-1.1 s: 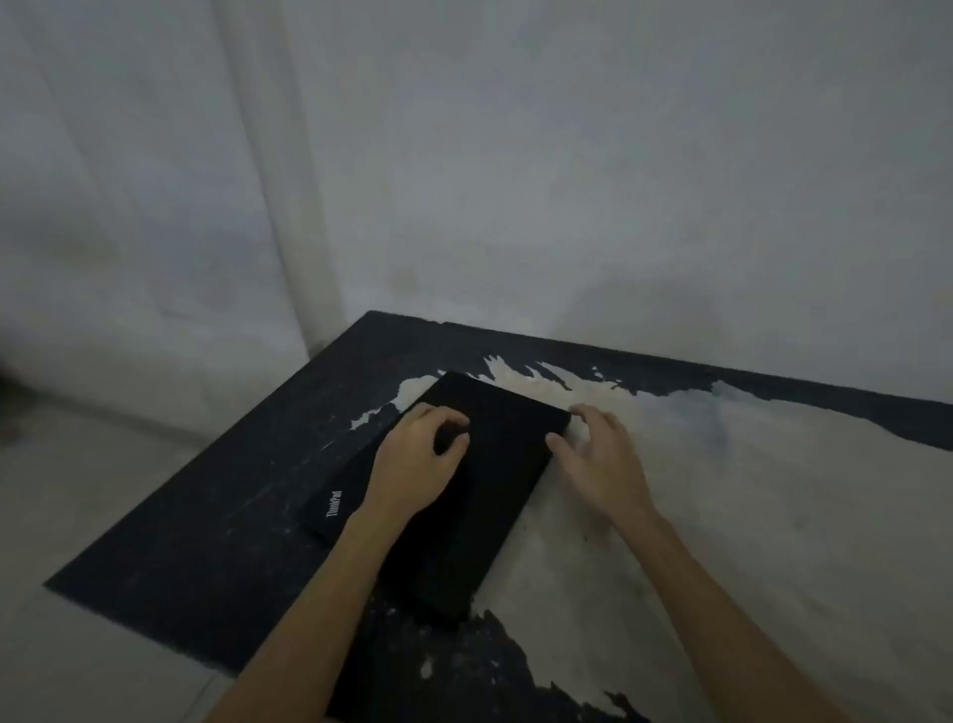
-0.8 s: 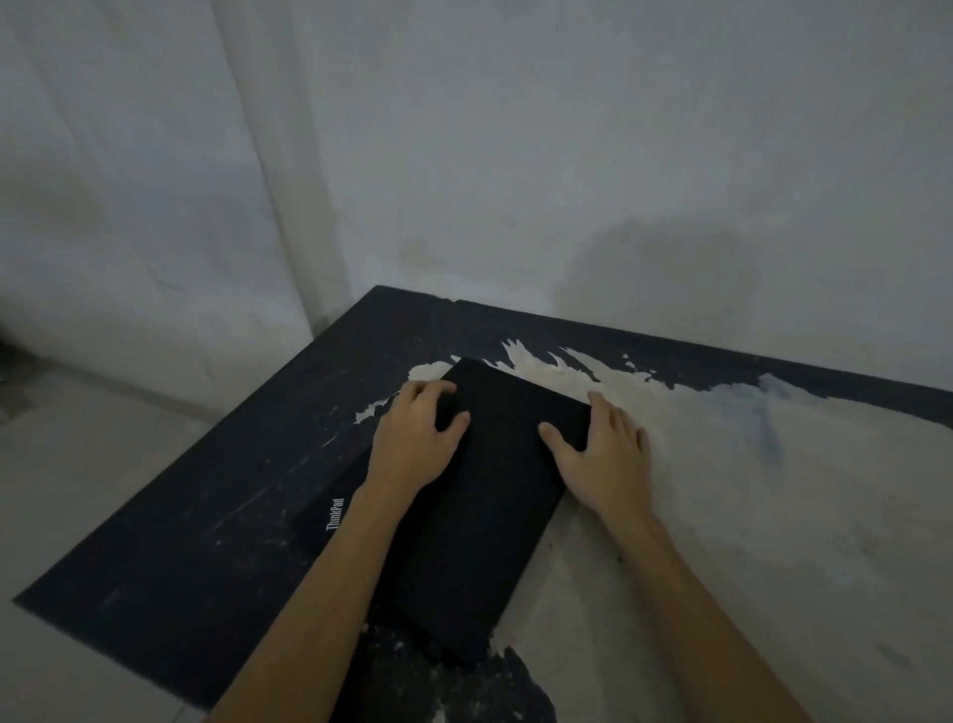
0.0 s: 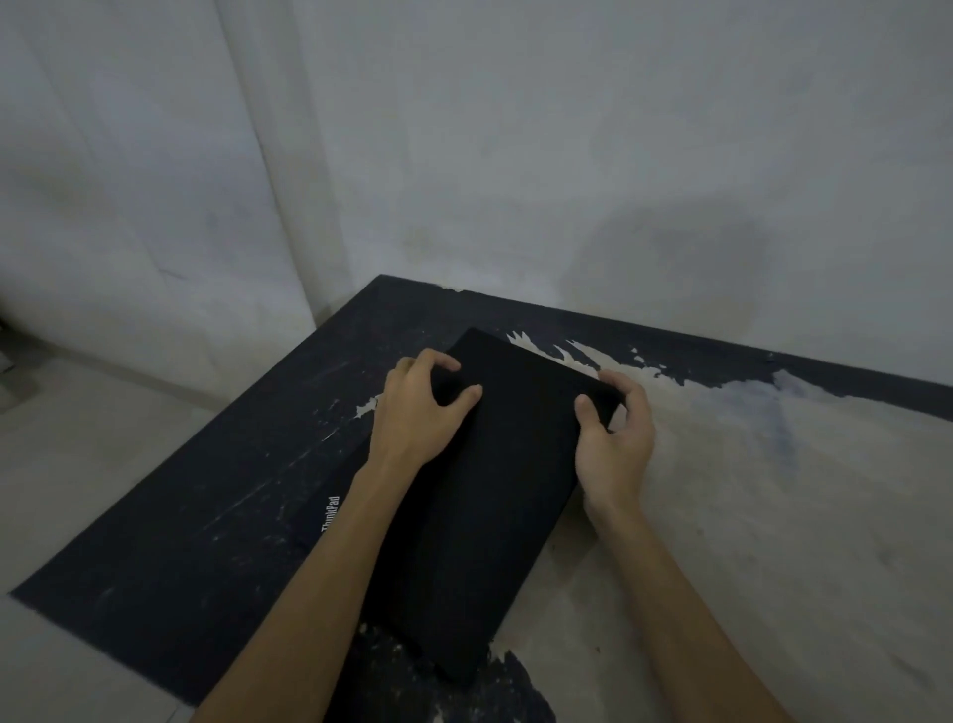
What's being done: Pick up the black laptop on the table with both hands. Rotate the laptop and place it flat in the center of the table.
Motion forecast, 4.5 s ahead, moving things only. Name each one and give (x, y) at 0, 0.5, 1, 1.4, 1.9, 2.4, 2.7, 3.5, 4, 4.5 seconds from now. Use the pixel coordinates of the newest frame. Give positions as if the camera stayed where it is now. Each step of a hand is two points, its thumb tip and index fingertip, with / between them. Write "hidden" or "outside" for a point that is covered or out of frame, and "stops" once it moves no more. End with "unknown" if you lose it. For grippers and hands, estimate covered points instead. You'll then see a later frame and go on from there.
black ThinkPad laptop: (465, 484) (505, 507) (664, 560) (738, 581) (762, 481) (768, 380) (782, 423) (760, 443) (748, 431) (751, 433)
left hand: (479, 387)/(458, 366) (492, 379)/(475, 347) (663, 307)/(596, 365) (755, 296)/(659, 363) (629, 201)/(575, 294) (531, 238)/(556, 304) (565, 298)/(595, 334) (637, 370)/(636, 394) (640, 367)/(626, 385) (638, 374)/(627, 371)
right hand: (584, 400)/(598, 373) (645, 375)/(642, 354) (758, 336)/(749, 321) (798, 324)/(796, 314) (835, 301)/(809, 317) outside outside/(943, 388) (885, 416)/(881, 439) (857, 408)/(851, 430) (861, 415)/(876, 411)

